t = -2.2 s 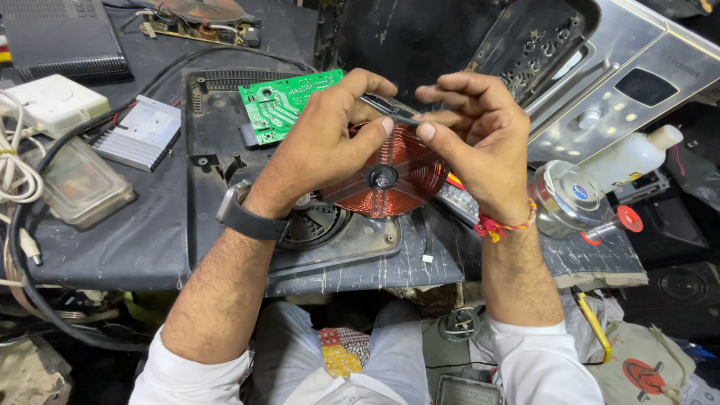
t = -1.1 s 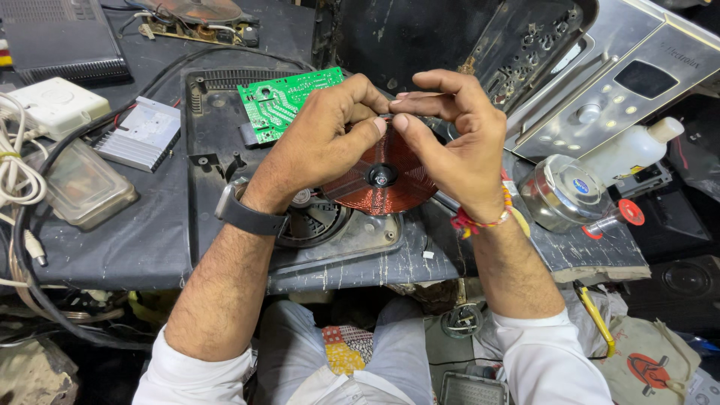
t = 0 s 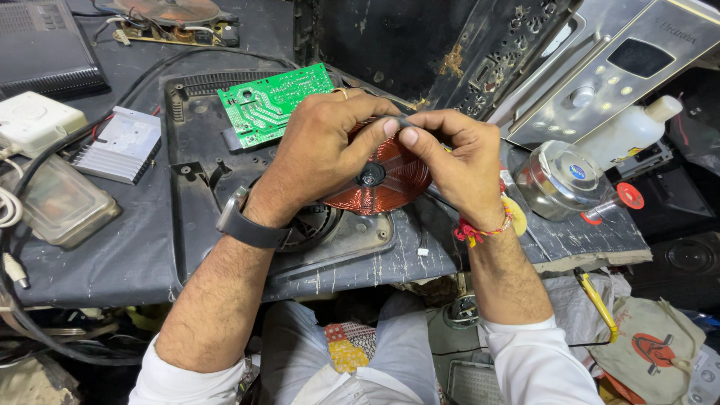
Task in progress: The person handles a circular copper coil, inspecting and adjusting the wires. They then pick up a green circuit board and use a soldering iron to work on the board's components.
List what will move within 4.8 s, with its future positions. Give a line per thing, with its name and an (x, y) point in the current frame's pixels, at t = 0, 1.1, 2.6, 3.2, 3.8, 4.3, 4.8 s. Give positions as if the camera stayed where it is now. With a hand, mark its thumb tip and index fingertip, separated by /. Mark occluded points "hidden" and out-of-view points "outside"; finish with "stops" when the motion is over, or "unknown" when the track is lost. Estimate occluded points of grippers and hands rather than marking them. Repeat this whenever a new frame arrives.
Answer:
round copper induction coil: (370, 172) (369, 173) (408, 97) (422, 74) (427, 69) stops
left hand: (396, 126)/(398, 116) (400, 129)/(395, 105) (329, 46)/(321, 52) (384, 122)/(374, 129) (375, 108)/(368, 119) (381, 111)/(372, 94) (360, 89)/(361, 79)
right hand: (406, 134)/(405, 122) (420, 144)/(447, 81) (456, 79)/(449, 62) (471, 75)/(464, 67) (478, 77)/(480, 75) stops

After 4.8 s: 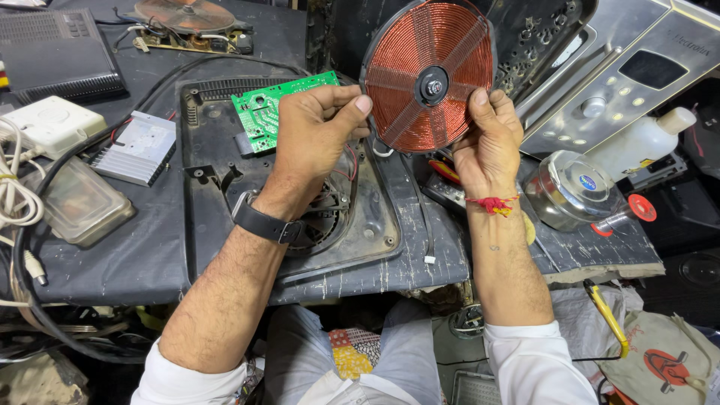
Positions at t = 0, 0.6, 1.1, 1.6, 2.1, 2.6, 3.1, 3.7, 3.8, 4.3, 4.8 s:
round copper induction coil: (431, 82) (425, 86) (430, 85) (424, 88) (393, 125) (393, 115) (378, 125) (382, 135) (381, 136) (374, 142) (373, 150)
left hand: (364, 101)/(366, 91) (372, 103)/(372, 99) (380, 120)/(357, 76) (372, 130)/(342, 92) (342, 78)/(341, 61) (349, 86)/(352, 76) (359, 88)/(355, 89) (368, 101)/(363, 95) (370, 101)/(365, 95) (367, 104)/(362, 98) (361, 97)/(362, 100)
right hand: (484, 91)/(487, 91) (478, 95)/(483, 90) (483, 96)/(492, 93) (482, 98)/(496, 89) (449, 115)/(472, 91) (450, 115)/(468, 89) (425, 126)/(446, 92) (446, 115)/(448, 95) (444, 115)/(446, 95) (398, 103)/(399, 82) (396, 103)/(397, 93)

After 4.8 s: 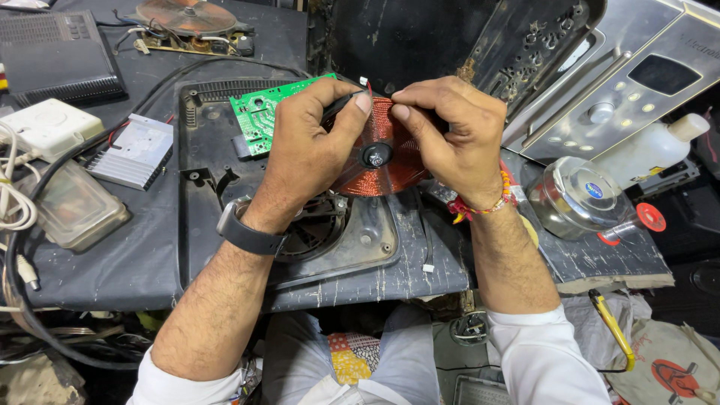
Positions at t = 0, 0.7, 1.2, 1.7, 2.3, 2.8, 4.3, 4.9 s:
left hand: (364, 99)/(365, 102) (363, 100)/(365, 99) (362, 99)/(366, 97) (353, 93)/(359, 91) (353, 89)/(358, 89) (351, 100)/(360, 76) (384, 95)/(379, 100) (392, 100)/(386, 100)
right hand: (400, 105)/(400, 95) (434, 110)/(439, 56) (418, 113)/(417, 96) (436, 108)/(433, 92) (454, 94)/(446, 69) (422, 105)/(420, 90) (418, 110)/(399, 95) (415, 109)/(401, 95)

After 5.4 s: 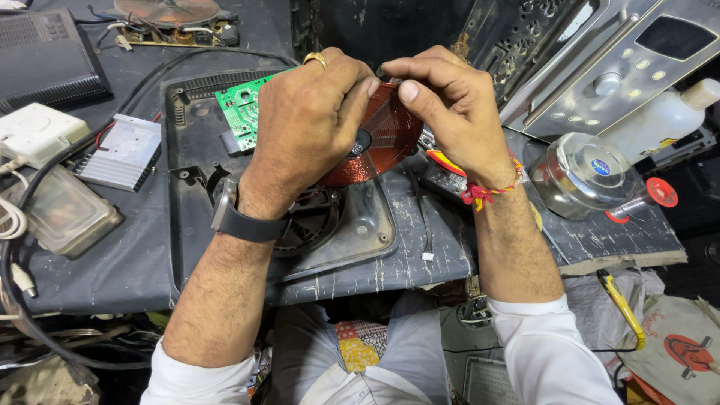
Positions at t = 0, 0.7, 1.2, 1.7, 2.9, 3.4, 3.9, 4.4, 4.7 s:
round copper induction coil: (363, 138) (360, 145) (359, 140) (357, 143) (348, 131) (347, 134) (348, 136) (353, 147) (367, 158)
left hand: (374, 81)/(366, 83) (361, 85)/(355, 54) (373, 85)/(370, 70) (374, 86)/(371, 89) (340, 93)/(330, 64) (339, 98)/(331, 69) (347, 113)/(337, 66) (392, 110)/(385, 84) (397, 119)/(385, 103)
right hand: (401, 89)/(389, 73) (437, 72)/(417, 34) (410, 92)/(404, 80) (404, 92)/(401, 78) (406, 126)/(400, 94) (396, 106)/(397, 101) (385, 117)/(391, 85) (395, 110)/(393, 90) (408, 106)/(399, 102)

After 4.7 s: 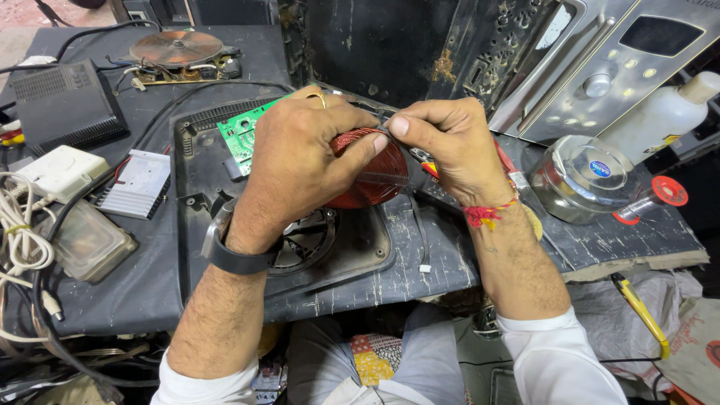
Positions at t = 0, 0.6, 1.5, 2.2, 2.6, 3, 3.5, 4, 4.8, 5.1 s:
round copper induction coil: (362, 178) (368, 181) (361, 180) (324, 147) (340, 124) (339, 125) (348, 119) (339, 131) (343, 136) (346, 135)
left hand: (385, 141)/(374, 126) (386, 155)/(374, 141) (385, 161)/(371, 141) (319, 91)/(316, 79) (296, 67)/(293, 56) (327, 105)/(310, 80) (329, 118)/(308, 90) (329, 118)/(313, 89) (335, 113)/(322, 88) (336, 107)/(324, 82)
right hand: (399, 126)/(390, 123) (394, 135)/(393, 135) (385, 112)/(383, 134) (404, 145)/(380, 92) (406, 125)/(418, 73) (398, 137)/(401, 92) (396, 138)/(406, 110) (392, 141)/(402, 105) (401, 125)/(416, 112) (405, 125)/(426, 95)

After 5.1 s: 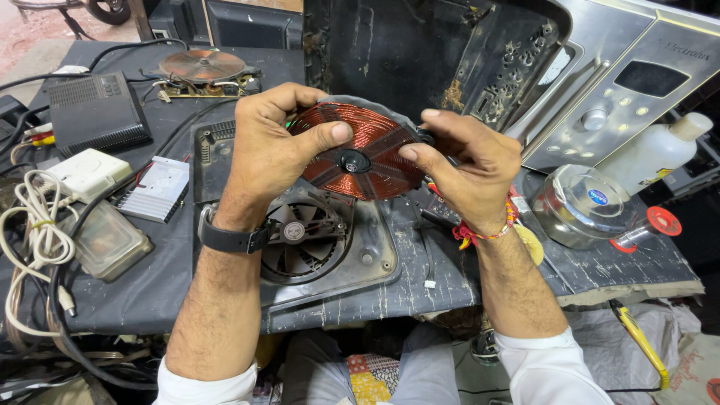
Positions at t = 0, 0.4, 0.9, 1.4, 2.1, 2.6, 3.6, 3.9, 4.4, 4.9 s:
round copper induction coil: (356, 154) (353, 141) (378, 121) (384, 115) (383, 120) (388, 133) (390, 135) (387, 133) (379, 126) (377, 117)
left hand: (348, 129)/(338, 107) (336, 110)/(327, 92) (326, 96)/(312, 66) (331, 114)/(334, 118) (330, 114)/(334, 117) (339, 122)/(343, 125) (342, 126)/(346, 128) (338, 122)/(343, 125) (328, 116)/(331, 118) (326, 110)/(330, 114)
right hand: (410, 147)/(429, 122) (422, 139)/(446, 95) (457, 99)/(479, 90) (460, 95)/(466, 91) (452, 101)/(438, 99) (449, 98)/(429, 96) (448, 100)/(438, 96) (442, 108)/(451, 93) (444, 107)/(443, 97) (440, 103)/(426, 117)

